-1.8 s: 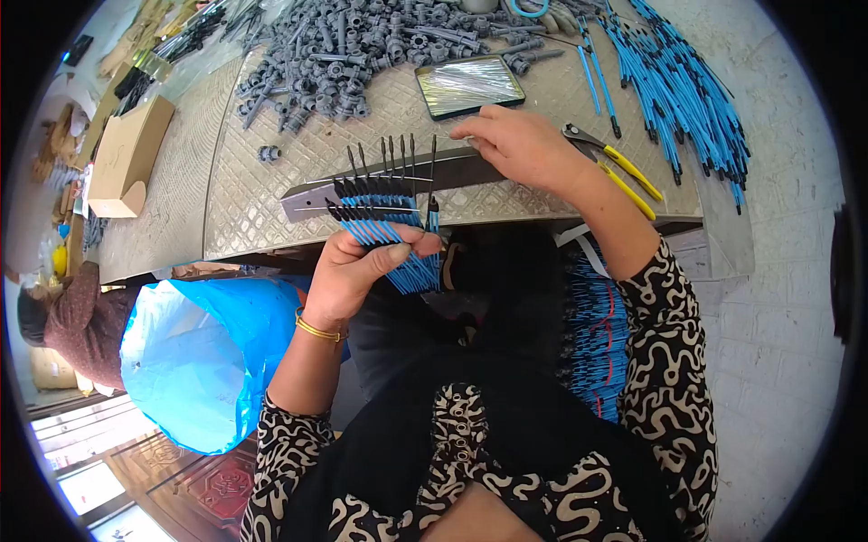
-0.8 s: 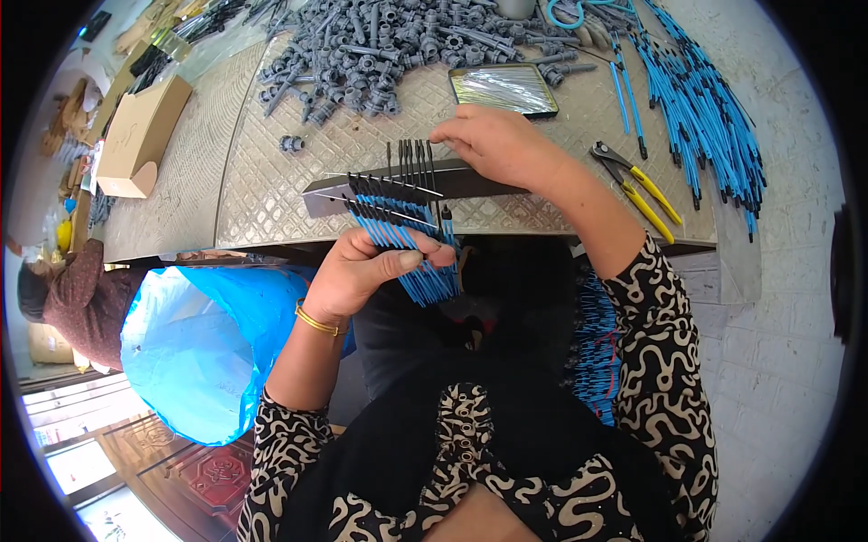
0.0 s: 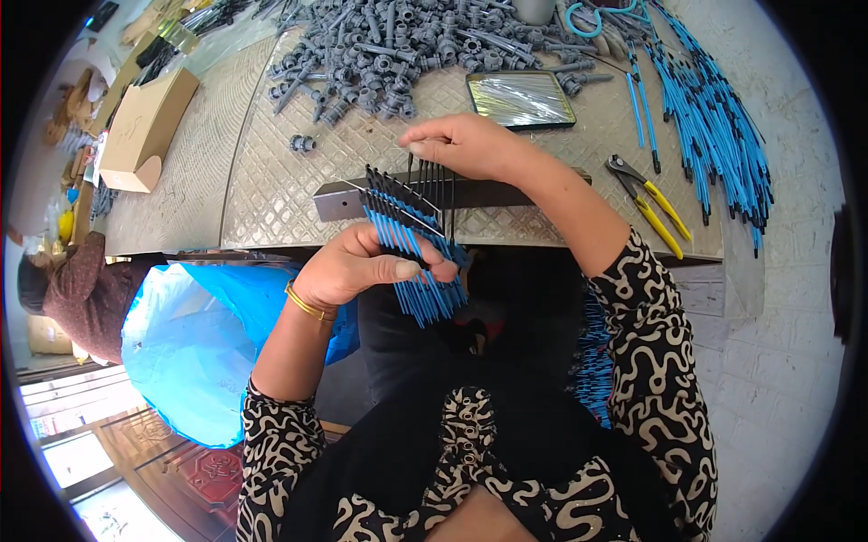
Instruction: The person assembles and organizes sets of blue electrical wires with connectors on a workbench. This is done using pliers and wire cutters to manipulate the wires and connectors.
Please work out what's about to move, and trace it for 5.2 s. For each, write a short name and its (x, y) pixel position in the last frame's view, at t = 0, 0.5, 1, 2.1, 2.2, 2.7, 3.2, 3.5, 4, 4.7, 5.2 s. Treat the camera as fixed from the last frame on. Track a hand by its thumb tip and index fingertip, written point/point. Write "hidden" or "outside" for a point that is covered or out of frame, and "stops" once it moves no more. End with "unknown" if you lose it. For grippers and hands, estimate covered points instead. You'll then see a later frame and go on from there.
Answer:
bundle of blue rods with black ends: (415, 249) (411, 242) (431, 349) (427, 330) (422, 329) (400, 311) (415, 305) (417, 301) (414, 307) (411, 310) (400, 320)
gray plastic connector hub: (301, 144) (301, 144) (301, 144) (301, 144) (301, 144) (301, 144) (312, 138) (308, 148) (292, 172) (348, 250) (344, 263)
left hand: (414, 270)/(435, 259) (404, 268)/(426, 261) (422, 411)/(431, 401) (424, 311)/(424, 274) (429, 323)/(435, 295) (341, 282)/(333, 254) (307, 125)/(303, 117) (302, 144)/(304, 137) (285, 185)/(292, 165) (330, 248)/(354, 231) (343, 282)/(358, 251)
right hand: (421, 149)/(410, 145) (457, 187)/(429, 161) (471, 286)/(460, 271) (413, 337)/(409, 323) (409, 332)/(403, 326) (393, 306)/(388, 310) (399, 311)/(399, 314) (403, 306)/(401, 310) (400, 311)/(399, 313) (395, 310)/(394, 309) (390, 320)/(392, 318)

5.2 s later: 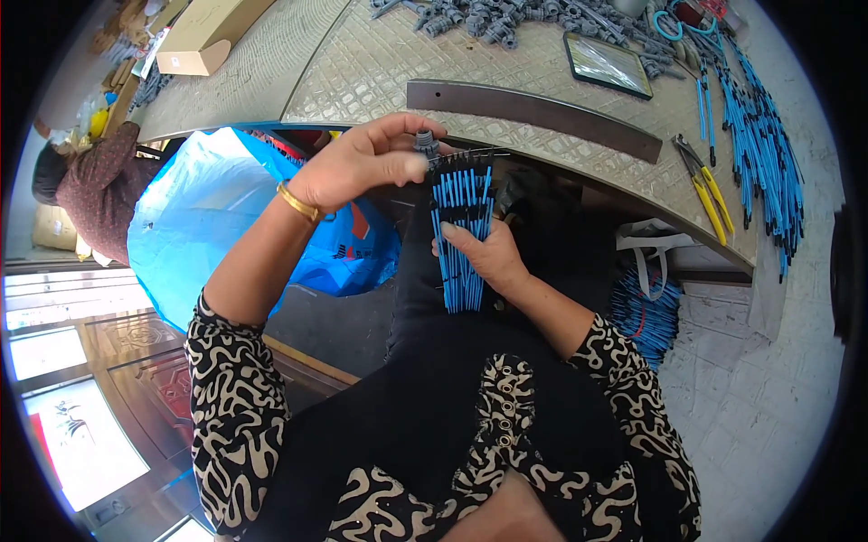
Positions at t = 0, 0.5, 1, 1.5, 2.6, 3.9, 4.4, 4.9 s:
bundle of blue rods with black ends: (462, 226) (459, 227) (454, 228) (455, 231) (450, 242) (466, 233) (482, 247) (478, 242)
gray plastic connector hub: (426, 146) (423, 148) (422, 158) (428, 157) (420, 166) (448, 163) (466, 176) (463, 171)
left hand: (425, 160)/(445, 138) (427, 173)/(431, 146) (416, 183)/(427, 142) (428, 185)/(430, 143) (413, 193)/(413, 161) (456, 188)/(459, 164) (461, 206)/(477, 179) (468, 191)/(470, 178)
right hand: (446, 229)/(445, 233) (439, 232)/(439, 237) (445, 221)/(435, 236) (448, 215)/(433, 239) (446, 229)/(427, 244) (464, 219)/(471, 209) (477, 231)/(463, 236) (479, 239)/(480, 223)

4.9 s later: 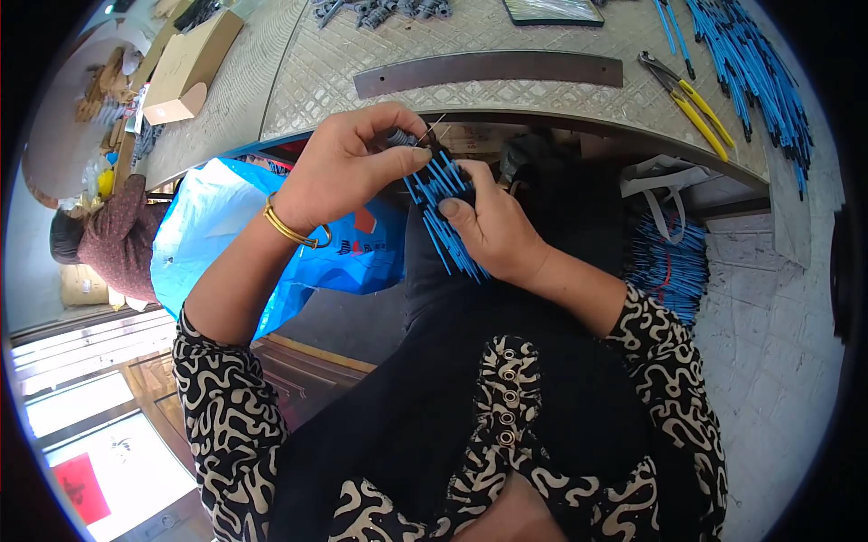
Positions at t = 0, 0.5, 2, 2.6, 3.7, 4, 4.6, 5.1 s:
bundle of blue rods with black ends: (442, 206) (468, 217) (477, 234) (460, 242) (448, 233) (448, 227) (445, 222) (452, 220)
gray plastic connector hub: (401, 140) (418, 163) (429, 170) (403, 202) (429, 182) (431, 171) stops
left hand: (416, 158)/(418, 145) (428, 176)/(431, 130) (476, 179)/(468, 169) (439, 207)/(437, 202) (466, 190)/(448, 186) (465, 179)/(447, 178) (460, 176)/(442, 172) (461, 176)/(446, 171)
right hand: (440, 201)/(449, 188) (458, 197)/(462, 211) (470, 212)/(474, 202) (488, 207)/(484, 198) (460, 163)/(461, 169) (458, 174)/(455, 166) (461, 167)/(458, 152) (463, 171)/(455, 150)

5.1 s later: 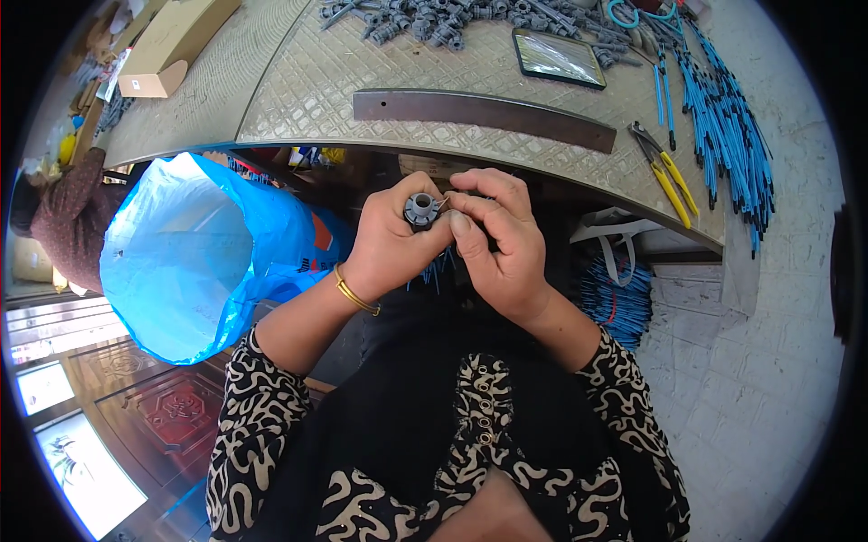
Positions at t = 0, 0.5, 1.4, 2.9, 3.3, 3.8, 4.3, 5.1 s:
bundle of blue rods with black ends: (437, 264) (435, 273) (434, 280) (439, 309) (436, 294) (446, 292) stops
gray plastic connector hub: (422, 209) (420, 212) (431, 213) (441, 252) (427, 237) (449, 233) stops
yellow-handled pliers: (662, 167) (662, 167) (655, 165) (525, 289) (511, 265) (504, 301) (498, 302) (517, 287)
left hand: (450, 222)/(437, 215) (453, 224)/(441, 216) (465, 229)/(450, 227) (469, 305)/(457, 259) (463, 287)/(460, 241) (471, 282)/(478, 239) (482, 282)/(488, 235) (483, 295)/(495, 243)
right hand: (459, 222)/(455, 199) (452, 222)/(456, 212) (665, 184)/(671, 171) (552, 307)/(545, 323) (535, 333)/(505, 326) (547, 334)/(504, 332) (528, 338)/(490, 338) (552, 304)/(545, 327)

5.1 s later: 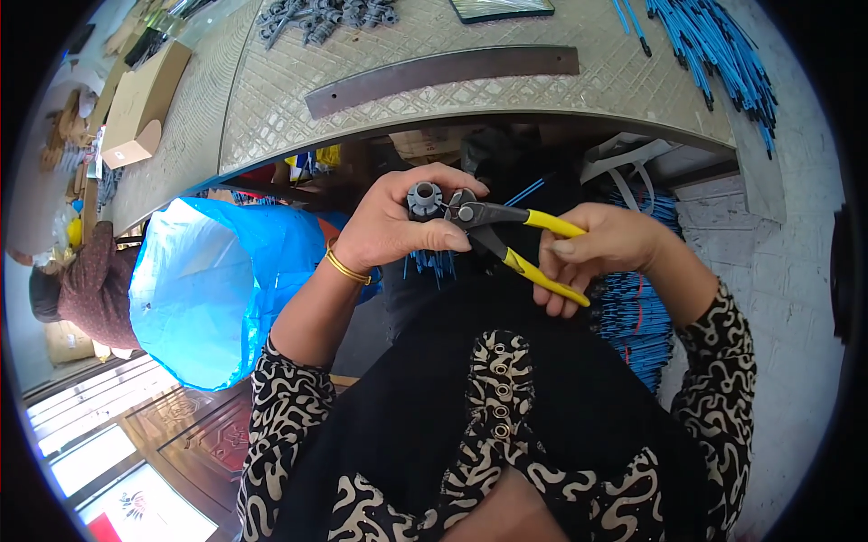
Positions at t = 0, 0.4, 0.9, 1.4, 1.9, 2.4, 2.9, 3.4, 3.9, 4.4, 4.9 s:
bundle of blue rods with black ends: (431, 260) (433, 258) (432, 256) (429, 255) (421, 244) (422, 248) (424, 247) (416, 247) (415, 249) (401, 250) (408, 256)
gray plastic connector hub: (425, 199) (423, 198) (418, 199) (412, 197) (394, 177) (401, 183) (402, 183) (368, 187) (373, 191) (353, 187) (369, 188)
yellow-handled pliers: (513, 237) (518, 230) (516, 224) (510, 217) (491, 197) (497, 202) (498, 197) (481, 189) (472, 208) (437, 223) (472, 203)
left hand: (469, 252)/(475, 195) (469, 246)/(472, 201) (471, 235)/(457, 212) (461, 234)/(450, 210) (450, 204)/(436, 188) (456, 210)/(440, 191) (455, 210)/(443, 188) (423, 216)/(416, 166) (416, 225)/(417, 188) (401, 220)/(399, 186) (415, 223)/(419, 193)
right hand: (552, 246)/(554, 274) (553, 245)/(558, 264) (557, 252)/(562, 255) (546, 251)/(561, 238) (514, 226)/(523, 229) (525, 237)/(530, 230) (525, 232)/(541, 217) (514, 219)/(514, 213) (508, 243)/(508, 236) (443, 243)/(446, 257) (499, 236)/(513, 221)

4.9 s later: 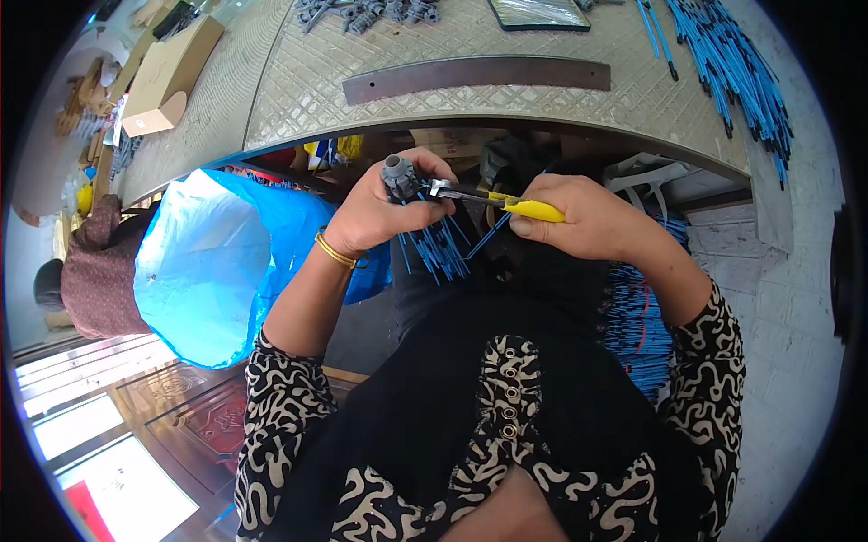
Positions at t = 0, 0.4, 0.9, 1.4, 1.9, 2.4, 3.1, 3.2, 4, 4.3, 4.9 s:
bundle of blue rods with black ends: (431, 245) (420, 249) (418, 247) (413, 232) (409, 235) (429, 230) (429, 230) (429, 231) (433, 247) (439, 255) (449, 255)
gray plastic connector hub: (399, 175) (422, 174) (434, 162) (395, 133) (398, 164) (415, 159) (407, 163) (407, 164) (418, 184) (425, 191) (438, 192)
yellow-handled pliers: (496, 201) (516, 205) (539, 215) (585, 216) (560, 224) (538, 198) (499, 190) (498, 191) (501, 250) (506, 257) (512, 261)
left hand: (441, 214)/(447, 185) (463, 211)/(454, 182) (470, 207)/(467, 175) (464, 182)/(463, 158) (441, 207)/(447, 161) (459, 210)/(467, 162) (455, 207)/(458, 162) (455, 209)/(459, 164) (452, 240)/(458, 197) (452, 246)/(461, 202) (470, 251)/(472, 210)
right hand: (522, 234)/(534, 222) (538, 236)/(547, 241) (537, 222)/(543, 234) (561, 235)/(550, 232) (555, 235)/(546, 236) (563, 258)/(555, 242) (557, 220)/(532, 179) (559, 221)/(535, 183) (547, 262)/(509, 297) (547, 290)/(505, 278) (537, 283)/(505, 292)

